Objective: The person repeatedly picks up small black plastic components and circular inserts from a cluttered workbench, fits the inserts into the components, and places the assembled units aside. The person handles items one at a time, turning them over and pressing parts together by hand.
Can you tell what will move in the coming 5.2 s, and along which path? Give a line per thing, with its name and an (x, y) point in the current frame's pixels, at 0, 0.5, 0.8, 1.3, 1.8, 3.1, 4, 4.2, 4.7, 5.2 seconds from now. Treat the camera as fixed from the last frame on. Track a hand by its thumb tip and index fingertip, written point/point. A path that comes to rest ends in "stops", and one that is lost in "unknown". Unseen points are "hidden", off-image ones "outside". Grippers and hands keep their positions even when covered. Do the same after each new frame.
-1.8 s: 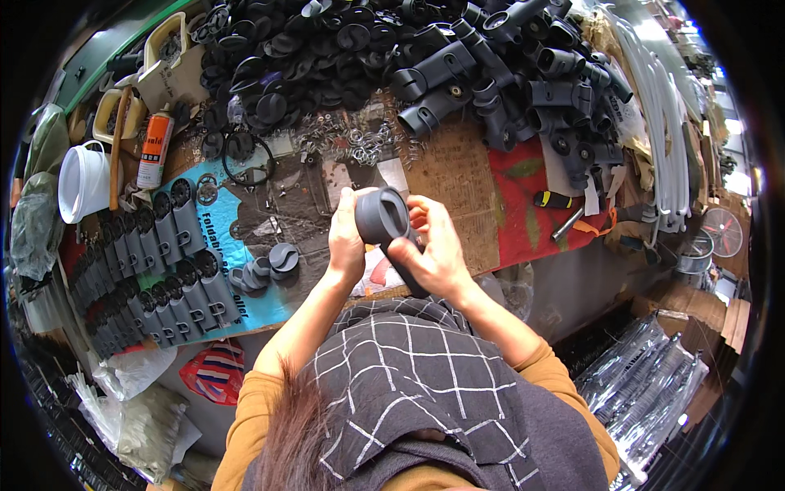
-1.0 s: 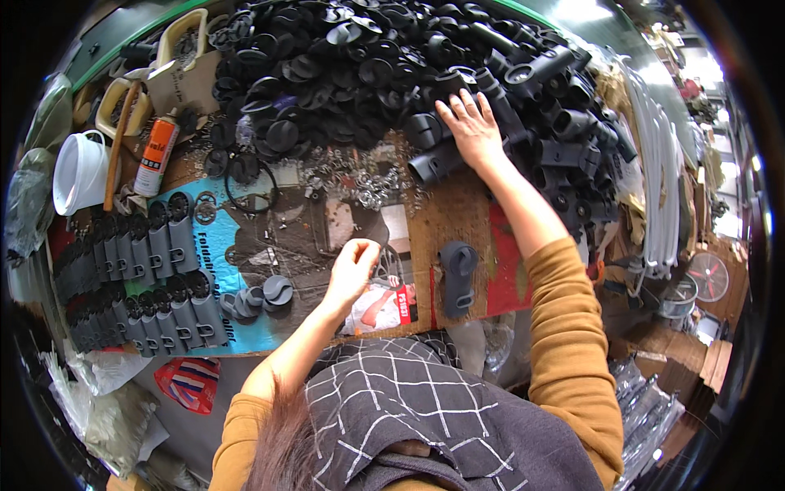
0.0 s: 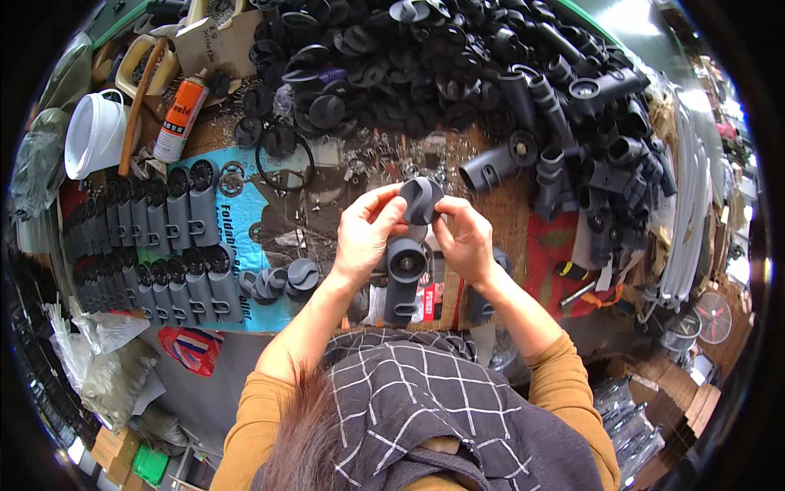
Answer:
dark gray plastic tubular joint: (404, 277) (404, 277) (402, 285) (399, 282) (383, 281) (391, 302) (405, 328) (405, 330) (414, 330) (405, 325)
round black ridged insert: (421, 200) (418, 272) (409, 262) (404, 253) (383, 258) (382, 284) (382, 331) (384, 333) (394, 331) (384, 326)
left hand: (395, 204)/(402, 194) (407, 268)/(402, 252) (398, 266)/(393, 251) (394, 258)/(395, 233) (375, 267)/(377, 237) (392, 337)/(402, 264) (412, 369)/(415, 294) (412, 373)/(419, 299) (415, 357)/(428, 297) (409, 363)/(416, 291)
right hand: (438, 214)/(439, 202) (425, 259)/(420, 250) (418, 267)/(428, 272) (411, 257)/(416, 243) (391, 267)/(396, 246) (409, 298)/(417, 288) (420, 338)/(430, 328) (425, 344)/(434, 331) (428, 336)/(434, 327) (425, 330)/(431, 322)

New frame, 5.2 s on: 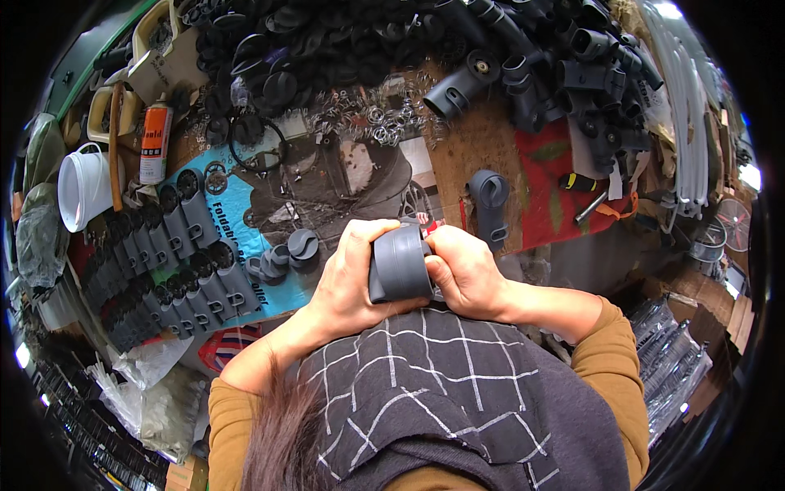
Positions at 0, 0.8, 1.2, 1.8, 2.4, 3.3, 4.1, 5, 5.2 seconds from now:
dark gray plastic joint with round cap: (489, 204) (489, 204) (489, 204) (489, 204) (489, 204) (489, 204) (488, 200) (486, 303) (479, 287)
dark gray plastic tubular joint: (402, 264) (392, 239) (404, 236) (401, 285) (379, 213) (415, 280) (423, 240) (472, 295) (472, 282)
round black ridged insert: (377, 266) (386, 213) (380, 226) (380, 290) (346, 197) (401, 272) (448, 218) hidden hidden
left hand: (415, 302)/(397, 222) (381, 226)/(375, 199) (408, 267)/(401, 193) (414, 317)/(400, 239) (372, 217)/(344, 159) (390, 228)/(427, 243) (443, 251)/(424, 204) (426, 244)/(428, 229) (409, 237)/(411, 224)
right hand: (419, 262)/(425, 252) (395, 218)/(395, 194) (424, 206)/(426, 203) (417, 268)/(425, 273) (382, 290)/(386, 214) (427, 285)/(441, 275) (472, 225)/(491, 213) (491, 302)/(479, 291) (496, 291)/(485, 294)

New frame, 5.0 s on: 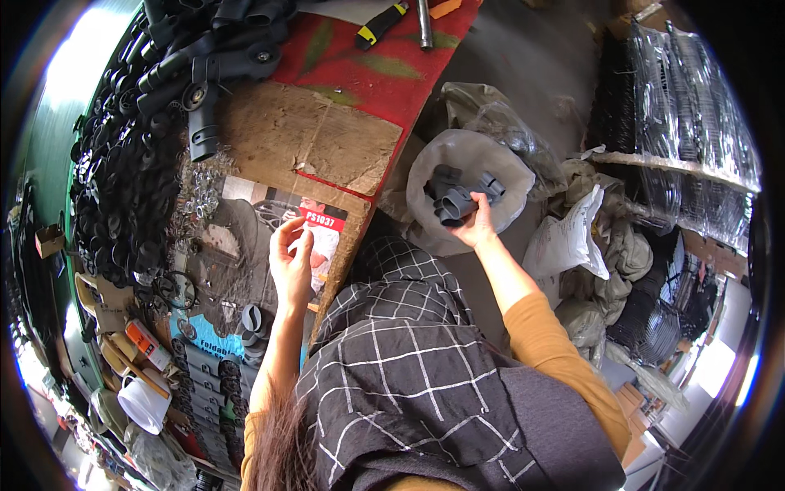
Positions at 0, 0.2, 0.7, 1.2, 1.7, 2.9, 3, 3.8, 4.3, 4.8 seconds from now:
dark gray plastic joint with round cap: (471, 198) (456, 191) hidden hidden hidden hidden hidden hidden hidden hidden
dark gray plastic tubular joint: (201, 120) (201, 120) (206, 120) (268, 236) (287, 235) stops
round black ridged insert: hidden hidden hidden hidden (165, 150) (259, 310) (257, 310) (246, 317) (239, 321) (239, 321)
round black ridged insert: hidden hidden hidden hidden hidden (173, 153) (172, 168) (225, 295) (237, 306) (237, 306)
round black ridged insert: hidden hidden hidden hidden hidden hidden hidden (163, 170) (217, 236) (245, 258)
left hand: (310, 232)/(303, 219) (296, 241)/(289, 230) (261, 245)/(257, 238) (264, 223)/(251, 219) (225, 215)/(218, 214) (262, 307)/(254, 297) (251, 295)/(241, 287) (237, 282)/(228, 278) (226, 236)/(224, 228) (239, 249)/(233, 245)
right hand: (472, 193)/(457, 195) (471, 178)/(469, 190) (204, 131)/(240, 100) (181, 133)/(185, 120) (187, 131)/(192, 128) (193, 143)/(190, 132) (196, 156)/(193, 146) (177, 153)/(178, 156) (220, 205)/(229, 209) (252, 242)/(258, 243)

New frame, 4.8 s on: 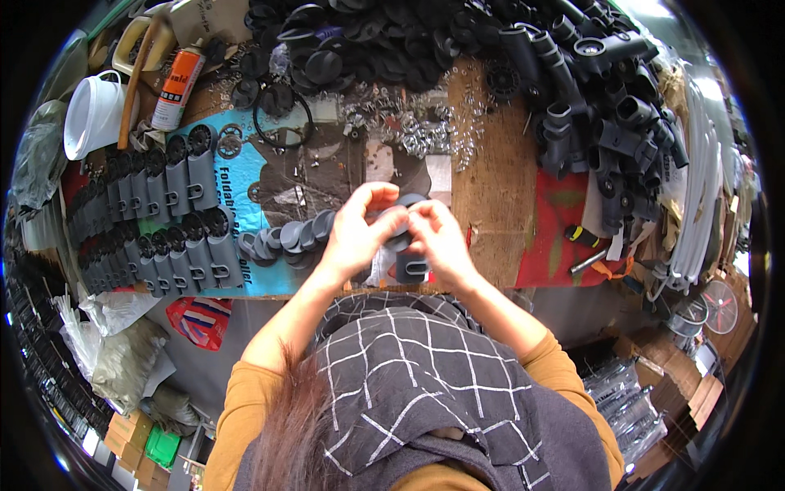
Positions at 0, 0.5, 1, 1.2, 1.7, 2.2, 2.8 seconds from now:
round black ridged insert: (397, 230) (358, 226) (321, 223) stops
round black ridged insert: hidden hidden hidden hidden (440, 47) (429, 96) (412, 218)
left hand: (399, 215)/(393, 198) (333, 221)/(324, 200) (390, 45)/(378, 3) (391, 69)/(386, 28) (417, 81)/(410, 60) (415, 82)/(415, 75) (398, 230)/(385, 229)
right hand: (406, 220)/(401, 220) (426, 44)/(441, 27) (418, 48)/(421, 13) (436, 76)/(435, 43) (457, 71)/(464, 54) (433, 107)/(433, 99) (424, 227)/(434, 226)

